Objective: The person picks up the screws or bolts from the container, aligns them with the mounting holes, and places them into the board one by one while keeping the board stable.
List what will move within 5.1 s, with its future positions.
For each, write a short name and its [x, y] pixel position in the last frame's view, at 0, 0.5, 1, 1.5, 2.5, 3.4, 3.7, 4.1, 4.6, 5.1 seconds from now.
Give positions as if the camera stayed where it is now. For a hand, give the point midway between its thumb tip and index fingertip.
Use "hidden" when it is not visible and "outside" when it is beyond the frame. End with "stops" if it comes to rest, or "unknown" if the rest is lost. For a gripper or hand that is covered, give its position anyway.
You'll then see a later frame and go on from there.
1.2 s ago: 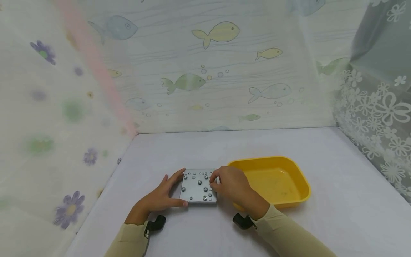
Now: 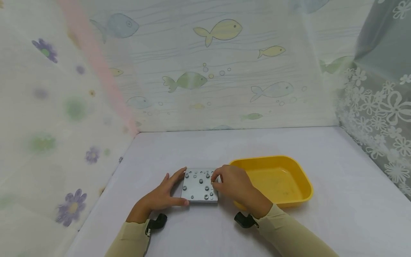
small silver bolt: hidden hidden hidden hidden hidden [247, 195] [247, 195] [247, 195] [245, 187] [246, 186]
right hand: [211, 183] [211, 183] [212, 178] [224, 172] [243, 186] [246, 192] [248, 194] [247, 192] [246, 186] [247, 185]

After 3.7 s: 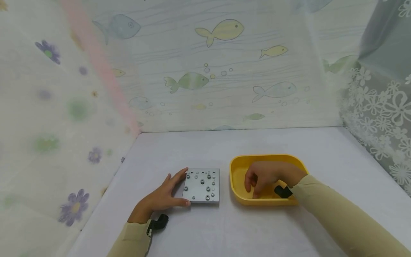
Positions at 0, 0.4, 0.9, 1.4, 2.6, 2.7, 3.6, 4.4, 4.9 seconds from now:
small silver bolt: [249, 196] [249, 196] [246, 188] [248, 187] [245, 170] [245, 169] [224, 150] [213, 166] [212, 170]
right hand: [250, 195] [249, 193] [248, 187] [249, 186] [246, 169] [245, 167] [226, 150] [212, 164] [209, 168]

